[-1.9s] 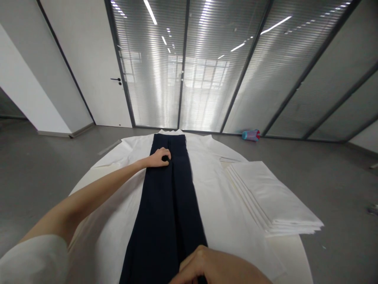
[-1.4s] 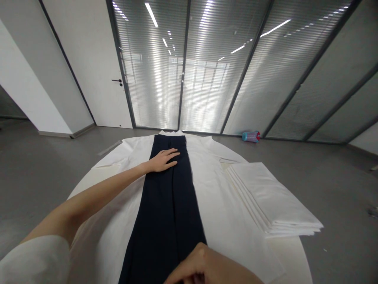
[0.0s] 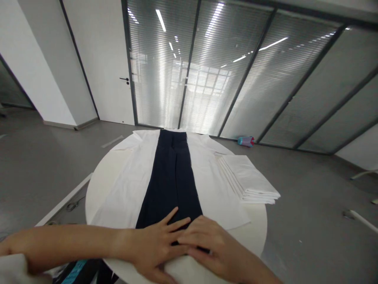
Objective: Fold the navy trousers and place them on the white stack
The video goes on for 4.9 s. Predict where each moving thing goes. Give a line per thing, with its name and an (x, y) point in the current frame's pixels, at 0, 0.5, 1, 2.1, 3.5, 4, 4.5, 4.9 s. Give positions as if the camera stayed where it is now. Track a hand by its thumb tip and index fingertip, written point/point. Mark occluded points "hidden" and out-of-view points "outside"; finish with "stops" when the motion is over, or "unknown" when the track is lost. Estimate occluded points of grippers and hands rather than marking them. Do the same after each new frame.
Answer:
navy trousers: (172, 181) (172, 181) (172, 190) (173, 163) (173, 164) (174, 163) stops
left hand: outside/(201, 253) (131, 233)/(152, 239) (136, 243)/(149, 244) (159, 162)/(157, 165) (154, 183)/(149, 176) (156, 167)/(152, 158) (155, 165)/(155, 154) (169, 176)/(169, 167)
right hand: (187, 255)/(175, 246) (214, 231)/(194, 224) (212, 236)/(196, 232) (194, 168)/(196, 179) (197, 184)/(197, 177) (193, 170)/(195, 175) (195, 171)/(195, 172) (175, 176)/(176, 166)

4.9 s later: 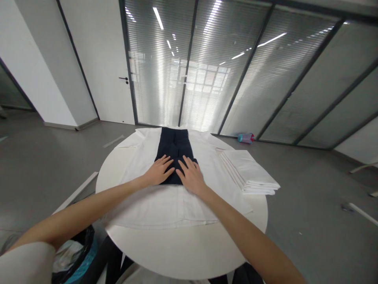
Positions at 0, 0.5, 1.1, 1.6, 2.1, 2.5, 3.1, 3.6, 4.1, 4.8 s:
navy trousers: (175, 156) (175, 157) (176, 159) (175, 162) (176, 161) (177, 163) (177, 166) stops
left hand: (173, 170)/(173, 162) (174, 176)/(174, 162) (159, 149)/(159, 149) (167, 128)/(163, 129) (171, 126)/(169, 125) (172, 135)/(170, 133) (171, 141)/(169, 138) (168, 142)/(167, 139) (168, 148)/(167, 144) (172, 145)/(172, 141)
right hand: (178, 170)/(179, 162) (179, 174)/(182, 162) (194, 161)/(193, 160) (191, 163)/(190, 160) (194, 155)/(192, 155) (198, 125)/(195, 131) (190, 136)/(191, 138) (189, 147)/(188, 144) (190, 150)/(189, 146) (174, 146)/(175, 141)

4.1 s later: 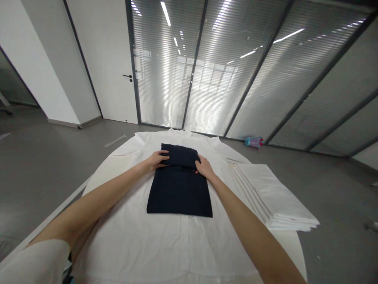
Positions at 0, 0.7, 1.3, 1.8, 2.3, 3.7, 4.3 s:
navy trousers: (180, 180) (179, 181) (179, 181) (179, 181) (179, 182) (182, 173) (179, 156)
left hand: (171, 157)/(169, 151) (175, 154)/(176, 148) (168, 170)/(167, 156) (170, 166)/(167, 159) (178, 159)/(180, 152) (156, 182)/(162, 180) (163, 138)/(160, 139)
right hand: (196, 161)/(195, 155) (177, 155)/(179, 148) (197, 170)/(192, 160) (196, 167)/(193, 163) (180, 154)/(184, 149) (208, 203)/(199, 187) (197, 157)/(196, 162)

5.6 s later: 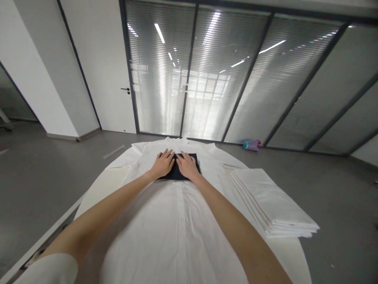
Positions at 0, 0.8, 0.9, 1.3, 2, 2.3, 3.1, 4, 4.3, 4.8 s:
navy trousers: (177, 167) (176, 167) (176, 168) (179, 150) (180, 172) stops
left hand: (172, 160)/(175, 154) (166, 156)/(164, 157) (166, 157)/(161, 157) (164, 144)/(161, 143) (177, 163)/(179, 158) (178, 166)/(177, 159) (176, 167)/(172, 158) (165, 168)/(157, 156) (171, 181)/(173, 167) (173, 183)/(179, 172)
right hand: (178, 160)/(177, 156) (187, 157)/(188, 157) (187, 158)/(189, 158) (194, 146)/(194, 143) (175, 161)/(177, 156) (182, 165)/(187, 159) (186, 165)/(190, 159) (194, 163)/(196, 163) (196, 163)/(195, 163) (195, 161)/(202, 150)

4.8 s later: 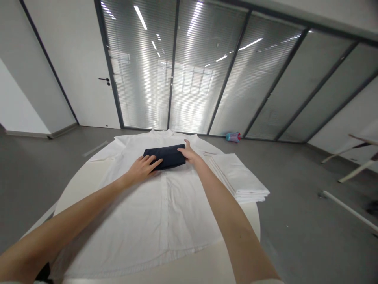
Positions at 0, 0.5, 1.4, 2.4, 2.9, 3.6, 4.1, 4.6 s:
navy trousers: (165, 158) (224, 148) (239, 171) (234, 173) (240, 173) stops
left hand: (157, 169)/(163, 160) (198, 143)/(206, 138) (219, 153)/(215, 149) (248, 198)/(252, 186) (232, 167)/(218, 157) (231, 169)/(225, 159) (235, 170)/(229, 157) (245, 184)/(243, 170)
right hand: (178, 149)/(184, 140) (243, 145)/(241, 140) (254, 182)/(254, 180) (223, 156)/(226, 152) (237, 151)/(236, 159) (235, 156)/(235, 161) (237, 158)/(237, 160) (234, 157)/(238, 154)

